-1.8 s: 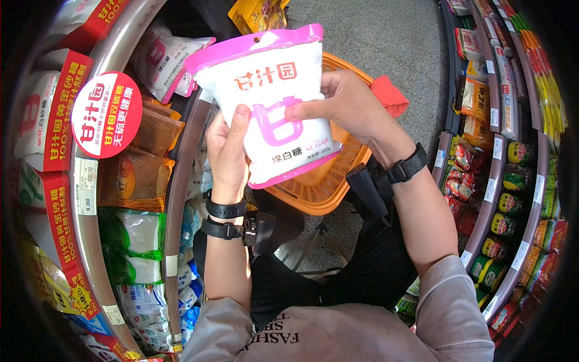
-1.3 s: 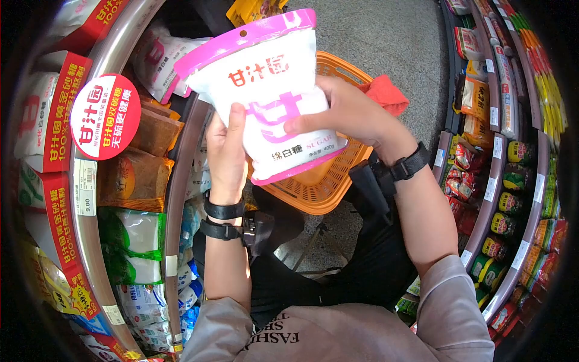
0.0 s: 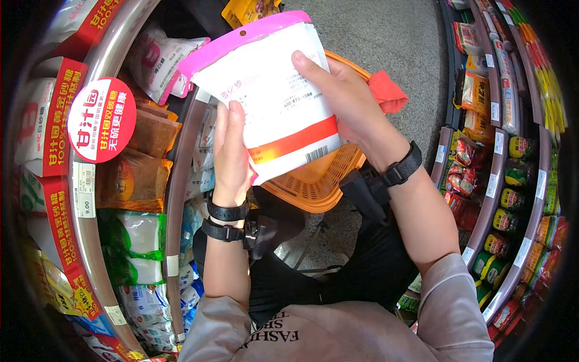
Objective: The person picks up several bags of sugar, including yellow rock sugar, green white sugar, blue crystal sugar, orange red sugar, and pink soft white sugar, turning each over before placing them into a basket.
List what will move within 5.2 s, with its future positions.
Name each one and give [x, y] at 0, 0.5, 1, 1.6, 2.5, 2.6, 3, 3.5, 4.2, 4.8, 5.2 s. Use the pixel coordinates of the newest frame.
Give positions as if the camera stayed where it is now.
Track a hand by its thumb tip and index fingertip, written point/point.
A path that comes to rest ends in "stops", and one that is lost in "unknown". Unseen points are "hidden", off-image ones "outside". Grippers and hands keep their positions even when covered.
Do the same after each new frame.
pink and white sugar bag with hang hole: [270, 98] [270, 97] [274, 94] [294, 110] [272, 140] [270, 136] [274, 130] [275, 140] stops
pink and white sugar bag: [163, 62] [163, 62] [163, 62] [163, 62] [163, 62] [163, 62] [163, 62] [163, 62] [163, 62] [174, 45] [192, 67]
left hand: [229, 103]/[249, 88] [218, 108]/[247, 94] [214, 109]/[247, 91] [269, 133]/[272, 114] [257, 154]/[255, 148] [259, 151]/[256, 137] [266, 153]/[265, 137] [254, 128]/[241, 106] [158, 71]/[149, 85] [147, 68]/[153, 55] [165, 110]/[169, 83]
right hand: [298, 57]/[284, 70] [313, 45]/[287, 65] [317, 44]/[289, 63] [302, 94]/[303, 93] [297, 120]/[300, 109] [297, 120]/[299, 108] [296, 125]/[296, 112] [289, 103]/[285, 87] [290, 96]/[290, 92] [291, 99]/[288, 97] [277, 67]/[278, 67]

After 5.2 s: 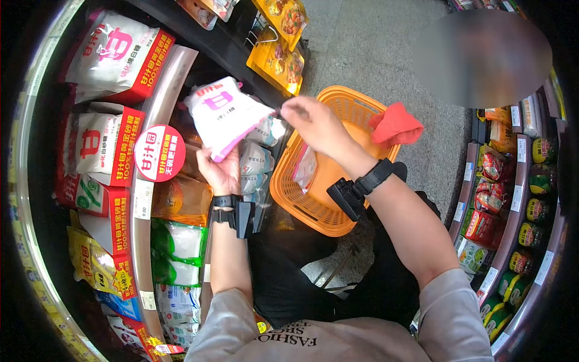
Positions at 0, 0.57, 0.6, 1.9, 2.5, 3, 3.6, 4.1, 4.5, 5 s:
pink and white sugar bag: [224, 116] [284, 137] [287, 138] [270, 158] [277, 154] [277, 154] [280, 156] [282, 154] [273, 151] [278, 131]
left hand: [207, 147]/[210, 126] [253, 165]/[262, 132] [257, 162]/[266, 131] [231, 141]/[250, 131] [242, 146]/[242, 132] [234, 144]/[235, 145] [233, 144]/[234, 146] [263, 147]/[271, 135] [241, 144]/[250, 128] [264, 145]/[265, 128]
right hand: [284, 115]/[288, 113] [289, 115]/[286, 106] [291, 118]/[289, 104] [267, 132]/[267, 126] [279, 118]/[276, 121] [281, 116]/[278, 119] [283, 113]/[282, 117] [282, 113]/[281, 116] [272, 143]/[273, 133] [272, 144]/[274, 132]

